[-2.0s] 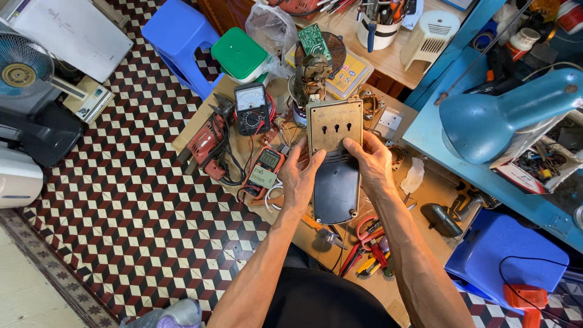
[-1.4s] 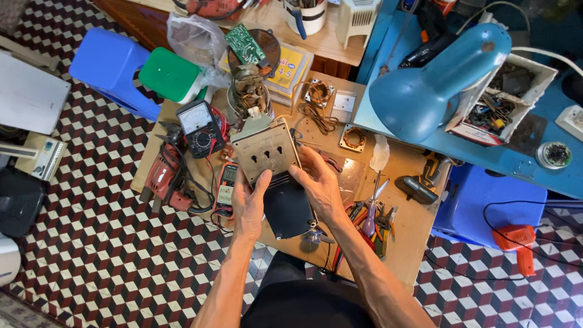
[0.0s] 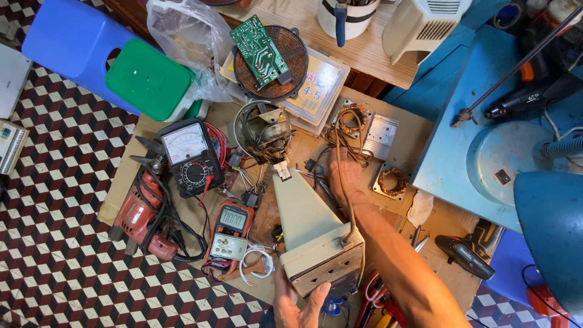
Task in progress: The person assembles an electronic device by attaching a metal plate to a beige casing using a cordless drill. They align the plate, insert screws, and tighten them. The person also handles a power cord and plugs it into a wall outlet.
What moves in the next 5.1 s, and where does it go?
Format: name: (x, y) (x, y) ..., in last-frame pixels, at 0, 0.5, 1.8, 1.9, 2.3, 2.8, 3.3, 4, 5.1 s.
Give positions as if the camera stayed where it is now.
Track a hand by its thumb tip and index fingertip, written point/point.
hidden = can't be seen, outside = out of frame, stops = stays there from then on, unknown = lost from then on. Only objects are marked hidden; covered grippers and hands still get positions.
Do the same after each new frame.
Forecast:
beige fan casing with black base: (308, 223) (307, 219) (300, 222) (303, 223) (316, 221) (324, 225) (325, 222) (328, 223) (326, 231)
metal plate with keyhole slots: (328, 271) (328, 267) (321, 269) (324, 270) (338, 254) (340, 251) (345, 253) (351, 254) (358, 260)
small screw: hidden hidden hidden hidden (389, 216) (370, 255) (378, 254) (377, 244) hidden
left hand: (325, 284)/(295, 251) (326, 282)/(289, 250) (321, 282)/(291, 253) (324, 284)/(294, 253) (339, 276)/(301, 245) (345, 278)/(304, 244) (348, 281)/(305, 245) (353, 281)/(310, 245) (347, 286)/(305, 253)
right hand: (337, 161)/(337, 153) (345, 158)/(349, 156) (346, 159)/(345, 151) (346, 159)/(346, 149) (394, 225)/(391, 227) (377, 258)/(371, 258) (380, 260)/(373, 258) (385, 251)/(377, 250) (341, 309)/(340, 299)

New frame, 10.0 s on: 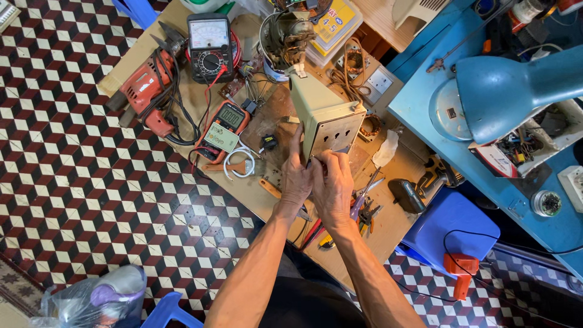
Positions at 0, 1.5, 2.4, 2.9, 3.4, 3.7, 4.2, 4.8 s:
beige fan casing with black base: (321, 103) (323, 101) (326, 108) (327, 106) (333, 111) (328, 108) stops
yellow and black cordless drill: (425, 182) (425, 182) (425, 182) (423, 187) (453, 256) (473, 292) (432, 254) (432, 237)
left hand: (319, 153)/(297, 125) (324, 151)/(300, 123) (333, 150)/(304, 125) stops
right hand: (314, 162)/(319, 158) (318, 160)/(321, 155) (391, 180)/(387, 180) (420, 171)/(426, 171) (429, 253)/(433, 249) (445, 290)/(456, 272) (403, 248)/(403, 238) (403, 235)/(406, 215)

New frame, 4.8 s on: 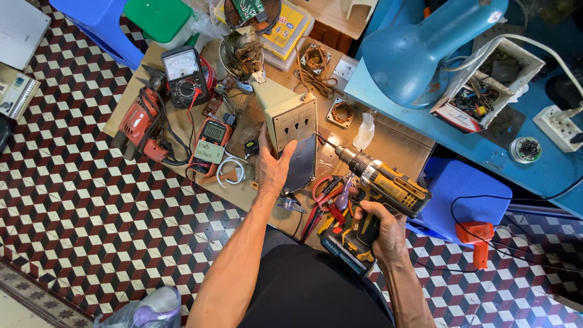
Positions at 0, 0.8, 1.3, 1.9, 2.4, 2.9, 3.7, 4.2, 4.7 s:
beige fan casing with black base: (280, 102) (280, 102) (282, 101) (281, 100) (281, 100) (269, 115) (267, 109) (266, 111) (279, 120)
metal plate with keyhole slots: (296, 125) (296, 126) (297, 124) (298, 123) (297, 124) (271, 134) (271, 133) (270, 132) (280, 119)
yellow and black cordless drill: (378, 199) (385, 188) (388, 184) (381, 189) (381, 190) (393, 207) (374, 203) (367, 204) (375, 233)
left hand: (295, 143)/(265, 122) (295, 143)/(266, 120) (296, 141)/(266, 120) (295, 140)/(267, 119) (295, 141)/(268, 119) (276, 149)/(265, 139) (276, 152)/(264, 151) (282, 208)/(275, 193) (300, 170)/(325, 161)
right hand: (364, 204)/(366, 186) (365, 198)/(366, 190) (368, 184)/(370, 181) (365, 189)/(362, 186) (363, 191)/(361, 182) (371, 209)/(371, 197) (351, 208)/(350, 202) (344, 206)/(343, 213) (354, 229)/(356, 220)

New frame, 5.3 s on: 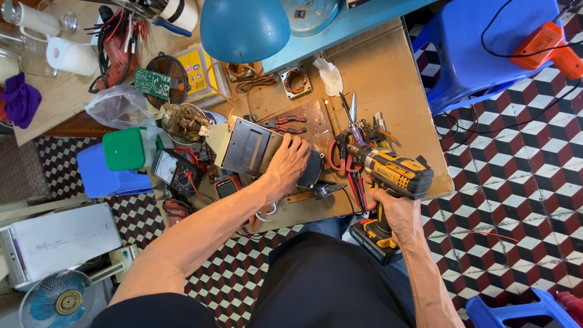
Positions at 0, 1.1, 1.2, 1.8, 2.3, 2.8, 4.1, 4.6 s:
beige fan casing with black base: (248, 149) (238, 152) (238, 152) (239, 151) (233, 154) (219, 152) (228, 157) (228, 157)
metal plate with keyhole slots: (271, 155) (278, 163) (278, 163) (281, 161) (276, 163) (276, 173) (271, 166) (277, 163)
yellow and black cordless drill: (390, 182) (376, 171) (384, 168) (421, 116) (413, 115) stops
left hand: (291, 174)/(300, 147) (271, 158)/(282, 131) (269, 159)/(274, 136) (265, 164)/(273, 135) (261, 163)/(269, 131) (255, 159)/(259, 128) (269, 200)/(266, 195) (286, 192)/(283, 189)
right hand: (372, 191)/(371, 179) (354, 183)/(352, 174) (363, 178)/(363, 165) (413, 116)/(409, 120) (332, 146)/(332, 142) (269, 146)/(271, 142) (272, 142)/(274, 145) (276, 139)/(278, 141)

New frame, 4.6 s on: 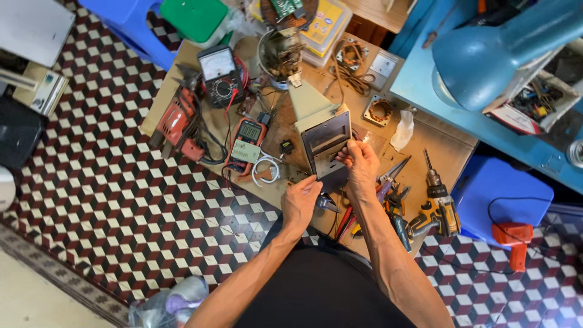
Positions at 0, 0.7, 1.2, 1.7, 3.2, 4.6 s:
beige fan casing with black base: (321, 130) (321, 130) (321, 130) (316, 120) (310, 116) (309, 122)
metal plate with keyhole slots: (332, 159) (332, 157) (331, 140) (326, 137) (323, 138) (316, 141)
left hand: (319, 185)/(313, 179) (314, 175)/(307, 176) (312, 143)/(311, 137) (308, 137)/(304, 132) (313, 137)/(302, 116) (303, 139)/(300, 118)
right hand: (352, 143)/(349, 145) (355, 142)/(353, 143) (354, 140)/(350, 143) (350, 141)/(346, 143) (345, 143)/(343, 145) (356, 148)/(361, 141)

